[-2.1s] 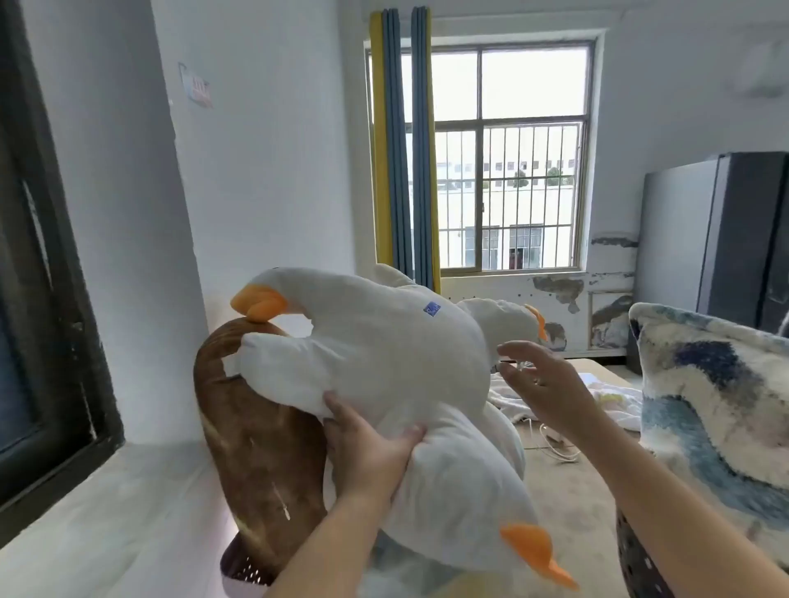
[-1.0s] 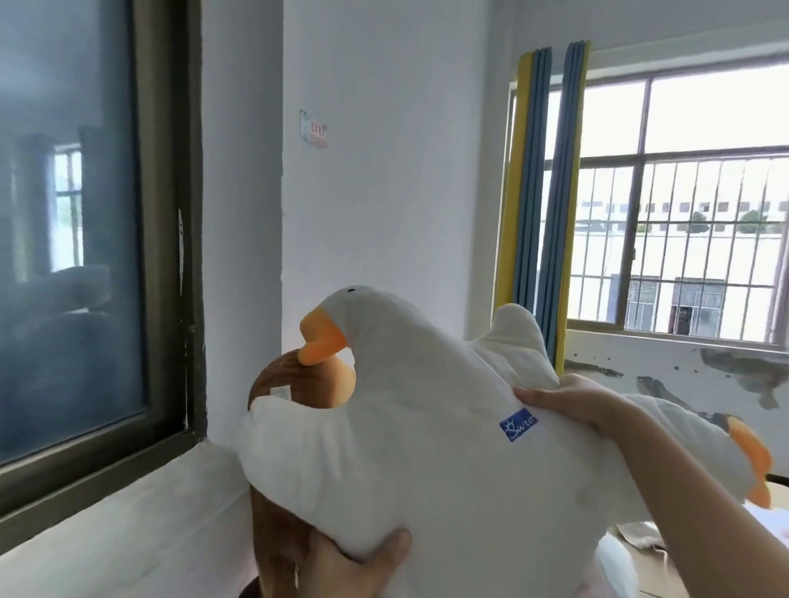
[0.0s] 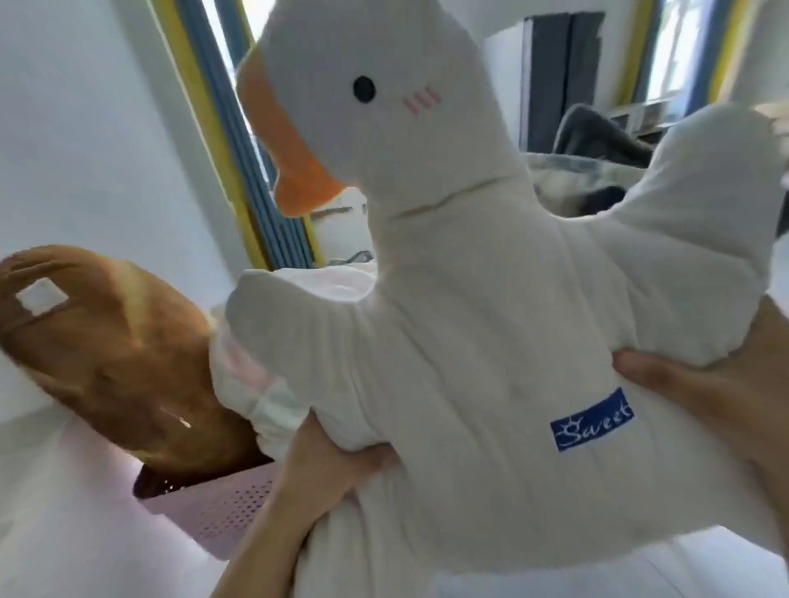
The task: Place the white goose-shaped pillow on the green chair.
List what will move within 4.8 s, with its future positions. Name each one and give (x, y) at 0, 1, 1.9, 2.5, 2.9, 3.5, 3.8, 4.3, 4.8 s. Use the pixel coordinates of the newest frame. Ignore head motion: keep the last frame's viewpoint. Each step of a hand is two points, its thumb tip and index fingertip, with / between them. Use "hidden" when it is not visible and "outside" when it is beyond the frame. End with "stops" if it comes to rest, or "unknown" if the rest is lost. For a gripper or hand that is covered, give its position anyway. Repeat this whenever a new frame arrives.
white goose-shaped pillow: (493, 370) hidden hidden hidden outside outside outside outside outside
left hand: (403, 446)/(365, 405) outside unknown

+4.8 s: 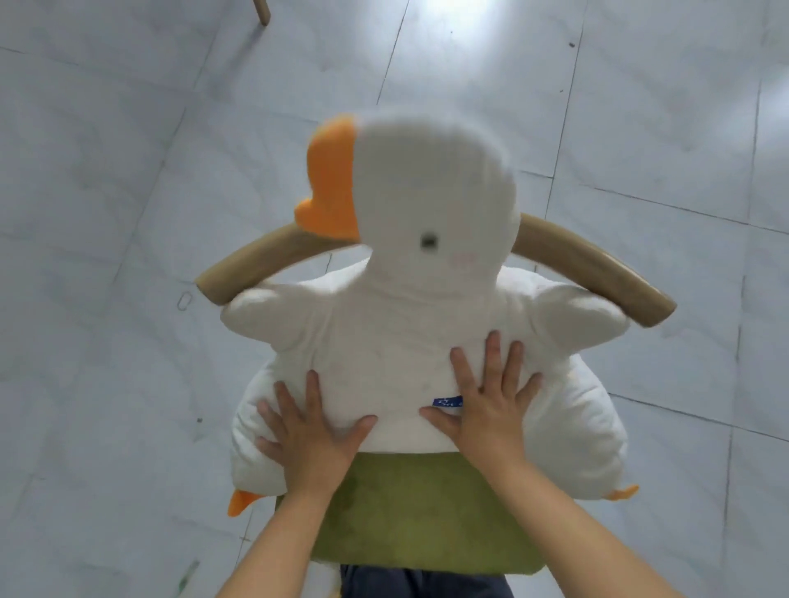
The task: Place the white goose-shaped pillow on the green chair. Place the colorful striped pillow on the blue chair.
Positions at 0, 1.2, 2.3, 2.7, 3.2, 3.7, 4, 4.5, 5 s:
white goose-shaped pillow: (419, 345) (433, 356) hidden hidden hidden hidden hidden hidden hidden
left hand: (373, 414)/(298, 363) (262, 523)/(235, 460) outside outside outside outside outside unknown
right hand: (419, 404)/(449, 346) (358, 534)/(388, 453) outside outside outside outside outside outside outside

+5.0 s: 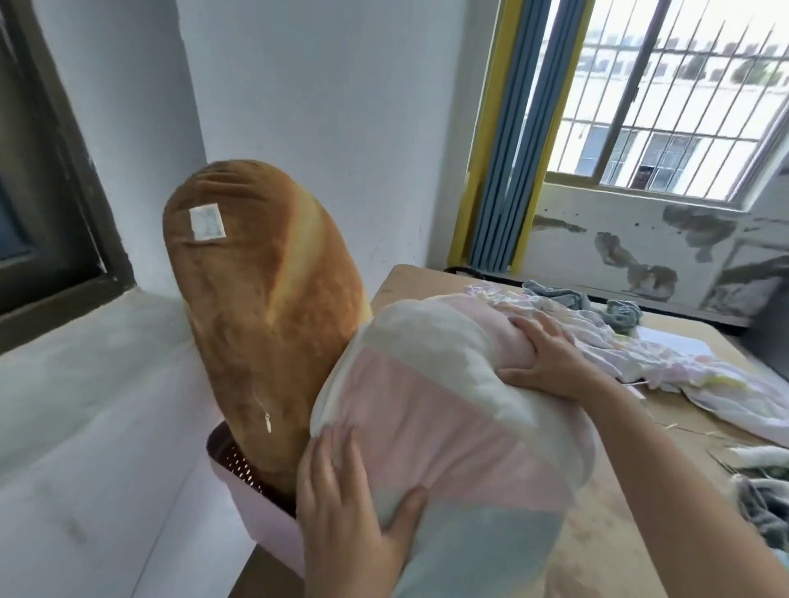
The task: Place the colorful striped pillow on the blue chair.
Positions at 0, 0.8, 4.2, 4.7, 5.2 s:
pastel striped pillow: (456, 444) (497, 451) hidden hidden hidden
left hand: (422, 471)/(360, 428) (395, 402)/(356, 341) unknown
right hand: (485, 377)/(504, 316) (582, 417)/(639, 428) unknown

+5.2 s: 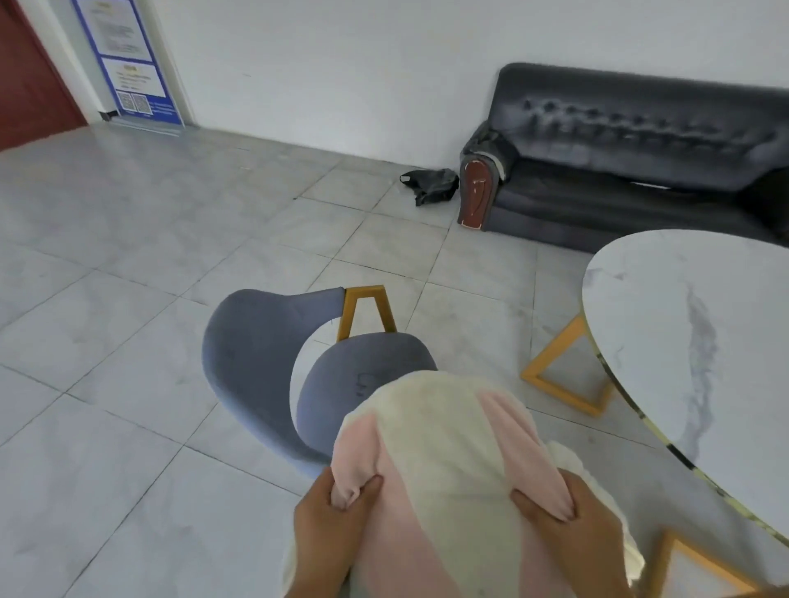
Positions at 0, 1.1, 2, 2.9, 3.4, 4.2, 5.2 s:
pastel striped pillow: (450, 506) (405, 333) (325, 370) (333, 369) (326, 373) (322, 362) (328, 379)
left hand: (379, 483)/(366, 484) (367, 351)/(368, 350) (325, 396)/(303, 424) (324, 401)/(329, 403) (325, 403)/(308, 438) (340, 359)/(304, 394) (368, 391)/(343, 407)
right hand: (501, 494)/(531, 484) (417, 312)/(417, 300) (350, 360)/(326, 334) (330, 349)/(323, 338) (343, 354)/(322, 333) (336, 349)/(313, 342) (373, 351)/(344, 334)

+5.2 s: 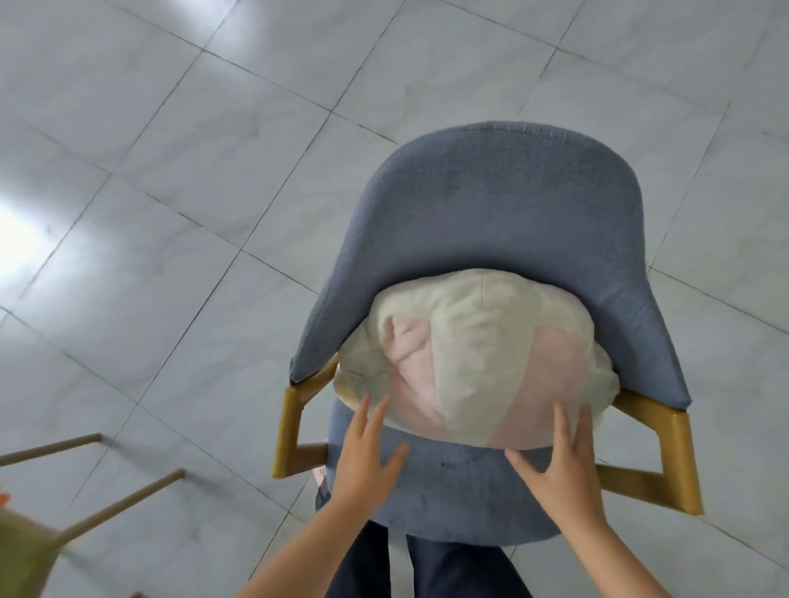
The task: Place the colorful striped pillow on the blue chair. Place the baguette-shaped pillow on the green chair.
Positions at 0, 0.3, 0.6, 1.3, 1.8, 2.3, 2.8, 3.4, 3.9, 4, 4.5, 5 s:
left hand: (408, 436)/(388, 385) (255, 538)/(262, 508) outside outside outside outside outside outside outside outside unknown
right hand: (506, 455)/(554, 399) (348, 478)/(382, 457) (10, 546)/(68, 480) outside outside outside outside unknown

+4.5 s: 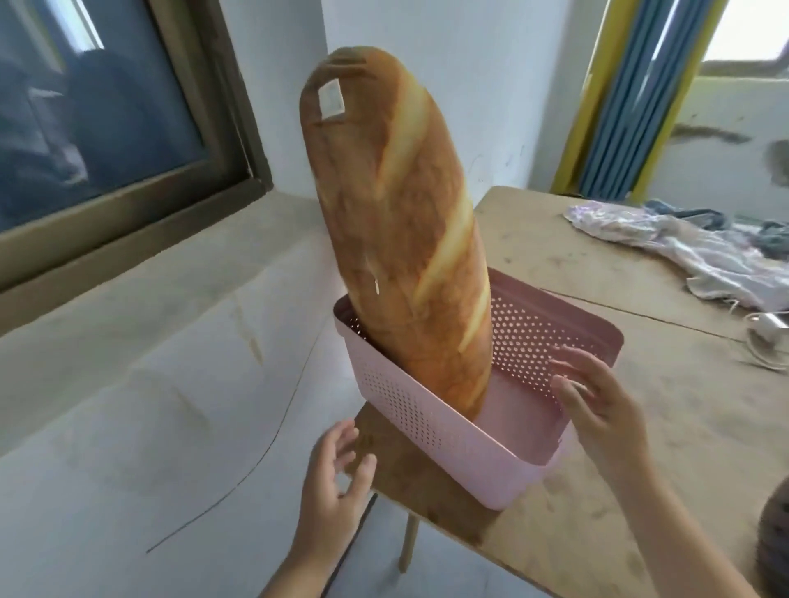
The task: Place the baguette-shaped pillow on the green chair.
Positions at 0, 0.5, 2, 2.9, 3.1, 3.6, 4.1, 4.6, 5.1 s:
baguette-shaped pillow: (407, 240) (405, 246) outside hidden hidden hidden hidden hidden hidden
left hand: (374, 462)/(357, 419) (425, 281)/(348, 250) outside unknown
right hand: (561, 383)/(549, 354) (473, 219)/(463, 219) unknown

